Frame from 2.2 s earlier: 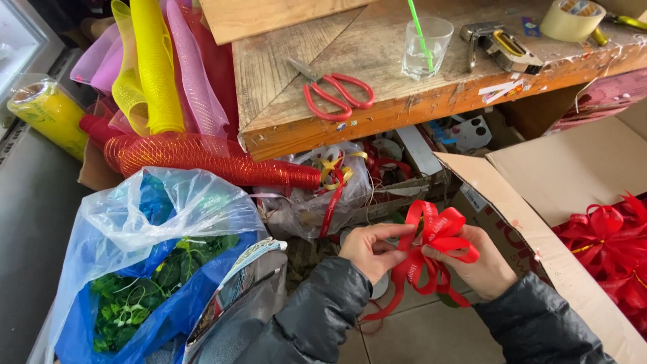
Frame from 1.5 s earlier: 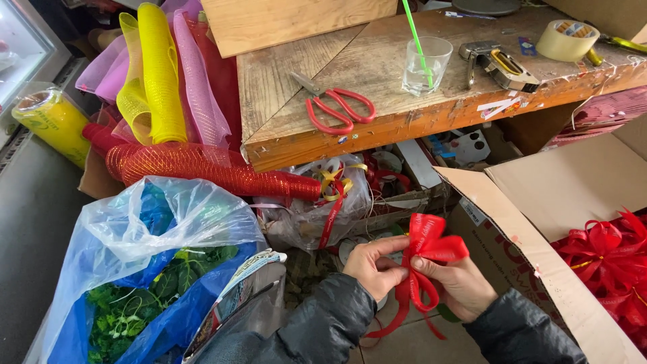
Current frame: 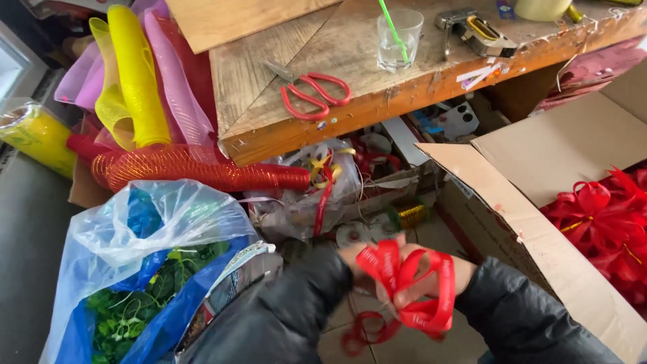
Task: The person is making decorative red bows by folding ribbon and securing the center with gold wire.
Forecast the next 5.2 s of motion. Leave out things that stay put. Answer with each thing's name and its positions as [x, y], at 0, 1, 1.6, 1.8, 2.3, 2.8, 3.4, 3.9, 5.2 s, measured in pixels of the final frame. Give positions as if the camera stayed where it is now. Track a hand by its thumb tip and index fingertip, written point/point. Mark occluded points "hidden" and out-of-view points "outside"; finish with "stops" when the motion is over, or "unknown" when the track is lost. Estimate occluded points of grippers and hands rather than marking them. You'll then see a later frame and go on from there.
red ribbon bow: [402, 285] [414, 228] [417, 230] [415, 230] [412, 226] [407, 226] [399, 234] [401, 240] [419, 233]
left hand: [404, 228]/[396, 261] [365, 218]/[347, 207] [376, 236]/[381, 213] [379, 239]/[385, 214] [381, 237]/[387, 213] [384, 237]/[389, 212] [387, 245]/[393, 213] [386, 249]/[398, 214] [386, 240]/[394, 219]
right hand: [393, 306]/[387, 302] [406, 230]/[402, 226] [408, 232]/[404, 225] [408, 232]/[402, 225] [408, 226]/[403, 223] [404, 227]/[402, 227] [396, 236]/[387, 224] [393, 243]/[385, 222] [414, 240]/[411, 240]

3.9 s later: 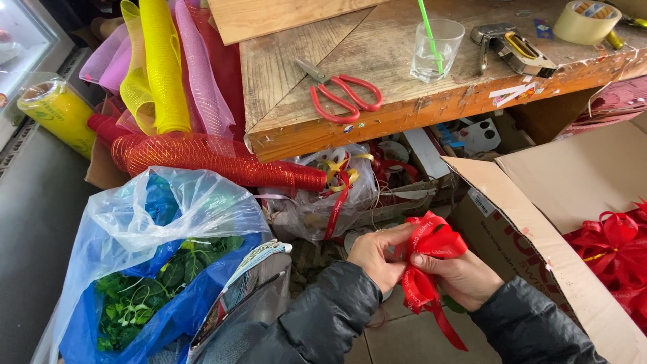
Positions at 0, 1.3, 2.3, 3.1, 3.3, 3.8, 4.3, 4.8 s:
red ribbon bow: [424, 255] [445, 250] [441, 246] [431, 251] [432, 245] [622, 215] [407, 328] [413, 314]
left hand: [409, 262]/[425, 228] [409, 254]/[420, 233] [410, 255]/[418, 228] [410, 259]/[427, 236] [416, 259]/[418, 211] [333, 237]/[339, 222] [411, 204]/[391, 205] [441, 258]/[435, 251]
right hand: [415, 257]/[406, 234] [439, 257]/[435, 256] [434, 249]/[431, 246] [422, 253]/[418, 246] [425, 247]/[425, 222] [616, 183]/[622, 190] [398, 356]/[405, 350] [399, 311]/[398, 309]

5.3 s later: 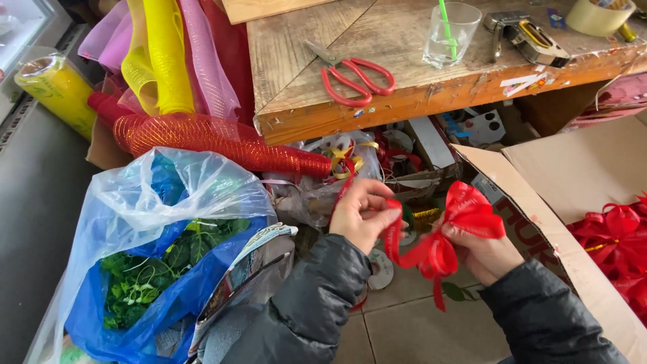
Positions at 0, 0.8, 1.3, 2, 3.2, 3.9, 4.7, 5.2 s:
red ribbon bow: [452, 229] [456, 234] [450, 232] [438, 243] [429, 233] [369, 197] [323, 167] [303, 155]
left hand: [406, 210]/[394, 190] [423, 238]/[424, 214] [428, 237]/[426, 212] [423, 239]/[436, 219] [432, 238]/[417, 224] [375, 201]/[369, 194] [315, 171]/[315, 167] [300, 160]/[300, 155]
right hand: [440, 229]/[442, 220] [444, 242]/[442, 226] [436, 232]/[438, 218] [417, 233]/[424, 226] [417, 232]/[418, 226] [437, 185]/[435, 191] [396, 221]/[396, 215] [362, 195]/[362, 187]

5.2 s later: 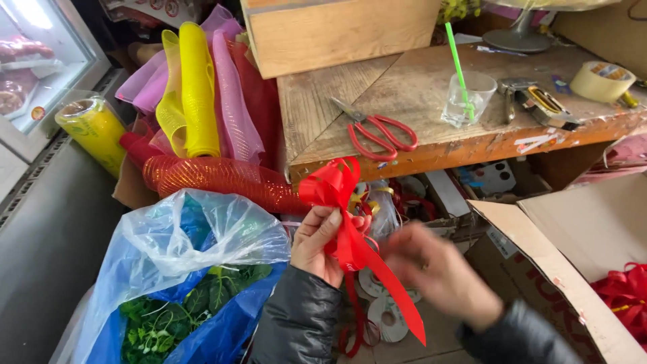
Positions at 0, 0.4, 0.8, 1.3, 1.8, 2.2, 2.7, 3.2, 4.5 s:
red ribbon bow: [339, 210] [321, 204] [312, 198] [312, 208] [314, 206] [353, 220] [431, 271] [428, 262] [442, 264]
red-handled scissors: [372, 129] [365, 132] [475, 294] [405, 321] [393, 133] [394, 121] stops
piece of gold wire: hidden hidden hidden hidden hidden hidden hidden [450, 265] [446, 289]
left hand: [336, 216]/[335, 210] [322, 211]/[319, 207] [308, 205]/[309, 200] [309, 213]/[308, 208] [313, 215]/[314, 208] [351, 226]/[354, 222] [435, 272]/[428, 265] [429, 262]/[418, 253] [425, 271]/[426, 261]
right hand: [393, 250]/[392, 243] [372, 157]/[384, 134] [461, 314]/[446, 271] [415, 301]/[382, 317] [392, 145]/[402, 125] [394, 233]/[390, 223] [451, 279]/[451, 290] [459, 268]/[455, 271] [444, 284]/[435, 279]

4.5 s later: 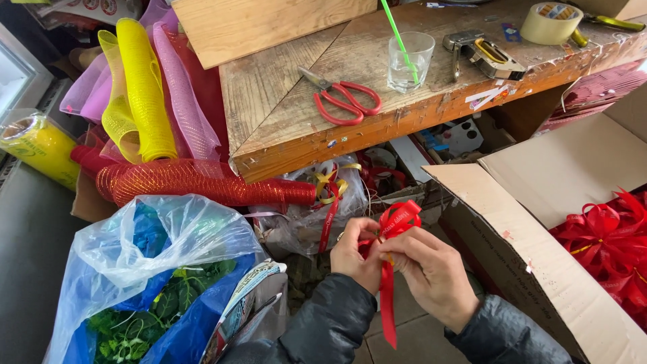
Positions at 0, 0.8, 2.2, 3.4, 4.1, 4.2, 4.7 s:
red ribbon bow: [389, 235] [381, 225] [405, 240] [395, 235] stops
piece of gold wire: [388, 259] [390, 230] [426, 213] [394, 235] [393, 234] [397, 236] [412, 228]
left hand: [379, 243]/[379, 233] [370, 225]/[372, 216] [402, 242]/[404, 230] [393, 242]/[388, 242] [392, 240]/[387, 241] [395, 242]/[389, 243] [392, 239]/[384, 236]
right hand: [386, 254]/[377, 251] [406, 245]/[402, 233] [418, 231]/[418, 231] [403, 241]/[403, 238] [406, 242]/[400, 239] [410, 239]/[409, 236] [427, 223]/[409, 221]

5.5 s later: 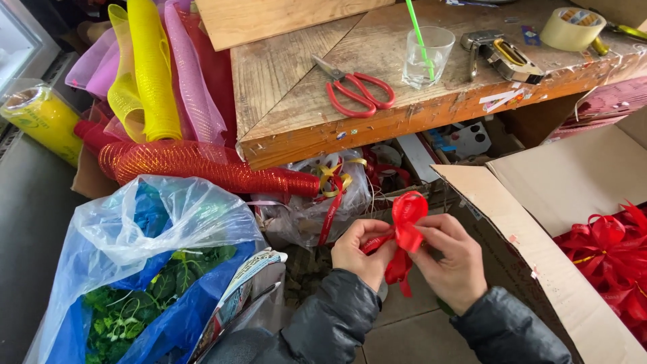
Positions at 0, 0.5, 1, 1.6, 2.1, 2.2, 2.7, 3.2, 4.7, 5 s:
red ribbon bow: [402, 235] [398, 238] [399, 247] [388, 236] [399, 235] [403, 231] [427, 247] [419, 259] [421, 255] [415, 259]
piece of gold wire: [404, 233] [395, 237] [399, 246] [387, 233] [399, 234] [403, 229] hidden hidden hidden hidden
left hand: [399, 239]/[390, 230] [396, 245]/[384, 232] [393, 254]/[383, 240] [382, 237]/[380, 232] [372, 229]/[387, 232] [383, 232]/[392, 229] [408, 254]/[415, 250] [421, 271]/[413, 244] [398, 244]/[383, 221] [399, 244]/[387, 222]
right hand: [404, 241]/[407, 234] [405, 239]/[403, 236] [419, 244]/[414, 243] [597, 296]/[589, 296] [565, 292]/[575, 277] [508, 274]/[518, 250] [434, 236]/[429, 240] [428, 246]/[419, 238] [431, 240]/[427, 240] [411, 258]/[411, 234]

